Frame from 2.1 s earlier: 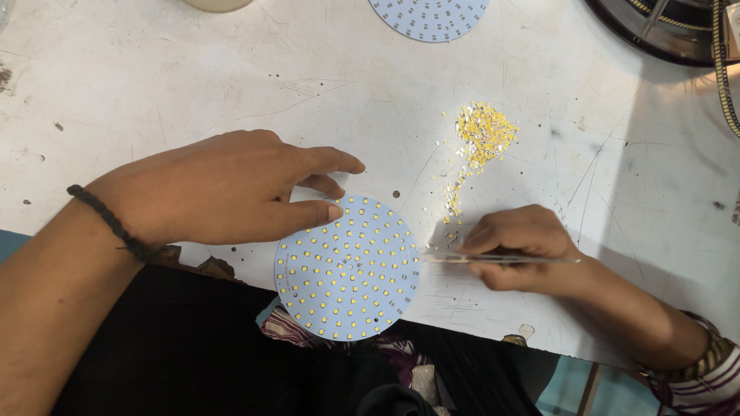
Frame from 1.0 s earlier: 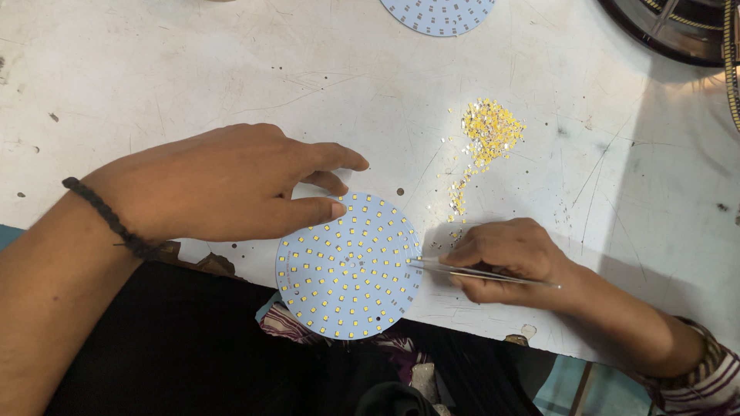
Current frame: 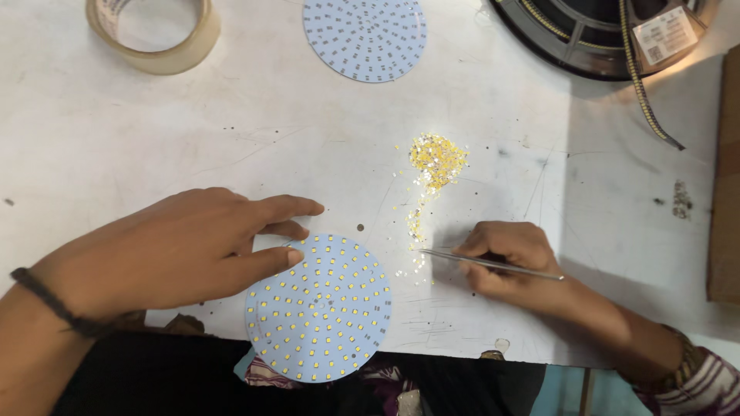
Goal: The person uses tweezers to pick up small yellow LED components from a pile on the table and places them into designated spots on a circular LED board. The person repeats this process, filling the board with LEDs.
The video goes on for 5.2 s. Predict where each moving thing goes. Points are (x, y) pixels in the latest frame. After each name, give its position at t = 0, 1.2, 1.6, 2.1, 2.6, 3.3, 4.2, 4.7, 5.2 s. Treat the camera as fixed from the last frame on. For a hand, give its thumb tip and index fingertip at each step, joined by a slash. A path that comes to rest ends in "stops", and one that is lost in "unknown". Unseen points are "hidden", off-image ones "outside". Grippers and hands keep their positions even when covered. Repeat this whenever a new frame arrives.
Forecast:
metal tweezers: (491, 263) (475, 305) (455, 311) (490, 271) (488, 272) (454, 317) (492, 260) (489, 267) (455, 336)
right hand: (462, 267)/(467, 258) (440, 309)/(450, 302) (425, 317)/(433, 307) (460, 274)/(463, 263) (454, 274)/(462, 263) (420, 320)/(430, 311) (462, 264)/(469, 252) (459, 267)/(463, 257) (423, 336)/(429, 325)

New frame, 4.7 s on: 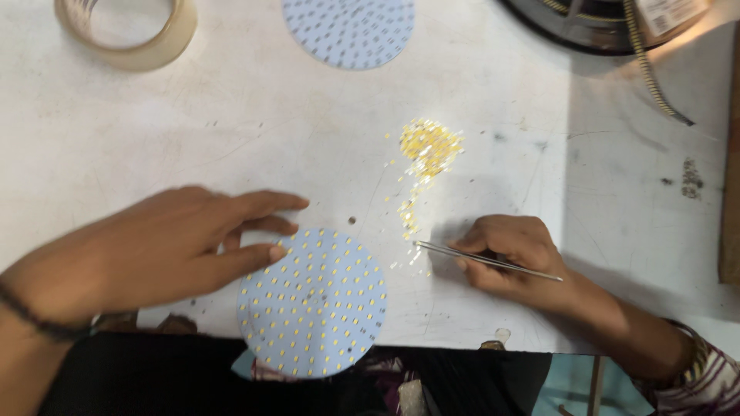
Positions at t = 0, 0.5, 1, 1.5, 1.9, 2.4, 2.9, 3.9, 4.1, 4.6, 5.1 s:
metal tweezers: (489, 261) (454, 332) (498, 290) (499, 287) (498, 298) (494, 298) (472, 328) (487, 280) (491, 167) (508, 278) (510, 301)
right hand: (458, 261)/(463, 251) (422, 333)/(428, 321) (462, 291)/(470, 281) (465, 284)/(473, 277) (460, 295)/(470, 287) (457, 294)/(468, 284) (436, 327)/(444, 316) (443, 261)/(450, 250) (469, 164)/(479, 151) (470, 278)/(478, 267) (474, 298)/(485, 288)

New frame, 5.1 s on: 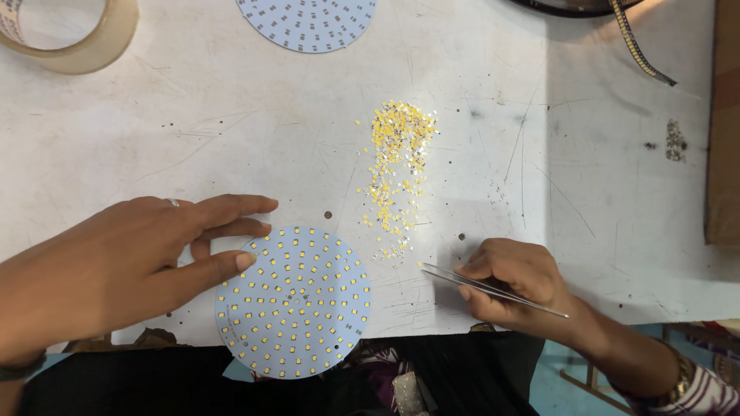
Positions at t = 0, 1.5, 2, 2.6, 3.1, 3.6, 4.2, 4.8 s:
metal tweezers: (495, 290) (415, 363) (448, 277) (439, 277) (443, 291) (424, 366) (444, 336) (436, 340)
left hand: (252, 265)/(265, 205) (256, 260)/(273, 202) (256, 255)/(273, 200) (262, 255)/(275, 203) (267, 259)/(280, 200) (256, 252)/(275, 197) stops
right hand: (459, 290)/(469, 279) (385, 351)/(392, 337) (416, 269)/(425, 254) (407, 269)/(417, 253) (413, 285)/(418, 271) (394, 348)/(400, 339) (406, 333)/(417, 317) (404, 337)/(410, 319)

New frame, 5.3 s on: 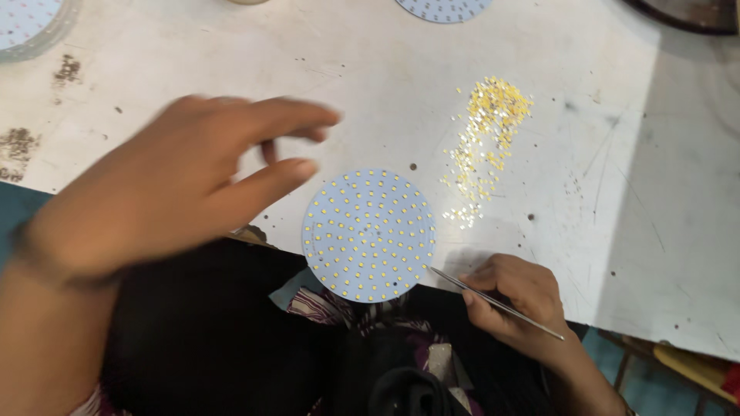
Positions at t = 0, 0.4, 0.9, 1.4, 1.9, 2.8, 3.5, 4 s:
metal tweezers: (496, 303) (486, 309) (504, 311) (535, 275) (552, 278) outside (699, 98) (446, 262)
round board filled with yellow LEDs: (369, 236) (369, 236) (369, 236) (357, 224) (152, 133) outside stops
empty round blue LED board: (443, 7) (443, 7) (443, 7) (443, 7) (443, 7) outside (411, 185) (444, 115)
left hand: (303, 169)/(325, 119) (360, 345)/(364, 349) (366, 322)/(383, 314) (326, 264)/(358, 256) (101, 113)/(145, 107) outside (235, 152)/(251, 92) (273, 101)/(257, 39)
right hand: (461, 293)/(473, 283) (454, 299)/(465, 288) (469, 305)/(473, 290) (501, 267)/(502, 250) (521, 275)/(519, 254) outside (684, 109)/(594, 76) (431, 300)/(426, 247)

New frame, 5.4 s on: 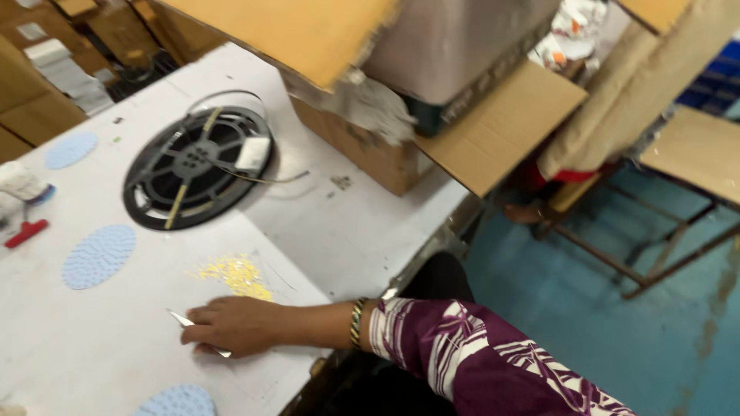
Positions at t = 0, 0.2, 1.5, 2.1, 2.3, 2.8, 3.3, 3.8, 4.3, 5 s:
metal tweezers: (198, 332) (214, 313) hidden (291, 230) (236, 256) (223, 296) (227, 292) (232, 282) stops
left hand: (220, 395)/(216, 369) (273, 354)/(272, 332) (322, 255)/(333, 249) (153, 365)/(161, 361) (152, 383)/(166, 375) (184, 380)/(208, 383) (192, 375)/(215, 376) (198, 372)/(217, 374) stops
right hand: (202, 355)/(191, 344) (216, 336)/(215, 326) (257, 298)/(256, 281) (281, 233)/(273, 235) (225, 258)/(218, 262) (209, 286)/(217, 304) (222, 301)/(231, 300) (224, 291)/(233, 287) stops

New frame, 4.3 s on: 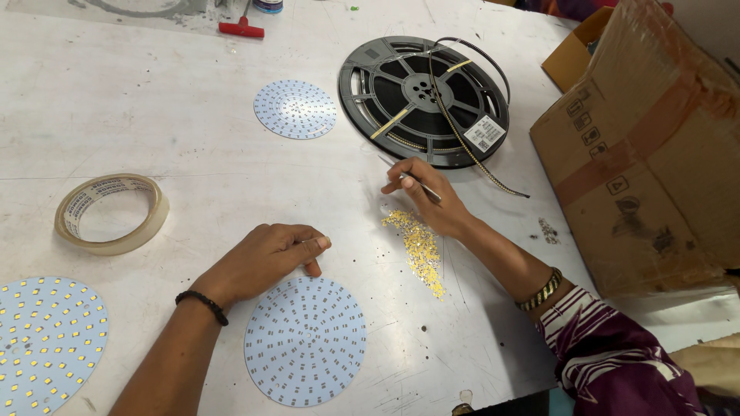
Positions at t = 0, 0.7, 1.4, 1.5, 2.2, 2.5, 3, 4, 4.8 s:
metal tweezers: (410, 179) (410, 179) (405, 179) (415, 175) (461, 211) (545, 206) (396, 168) (379, 229) (452, 202)
empty round blue LED board: (305, 341) (305, 341) (305, 341) (305, 341) (305, 341) (305, 341) (305, 341) (337, 308) (316, 315)
pile of small yellow LEDs: (419, 246) (419, 246) (419, 246) (419, 246) (419, 246) (419, 246) (419, 246) (452, 256) (475, 247)
left hand: (329, 240)/(322, 254) (328, 240)/(322, 256) (329, 239)/(320, 254) (327, 239)/(319, 253) (320, 230)/(315, 244) (321, 235)/(319, 243) (320, 237)/(318, 248) (303, 220)/(307, 237) (239, 251)/(237, 253)
right hand: (403, 181)/(391, 180) (404, 181)/(392, 179) (396, 178)/(388, 178) (407, 174)/(399, 175) (463, 208)/(455, 205) (529, 197)/(524, 193) (398, 155)/(377, 163) (368, 241)/(375, 218) (422, 208)/(439, 195)

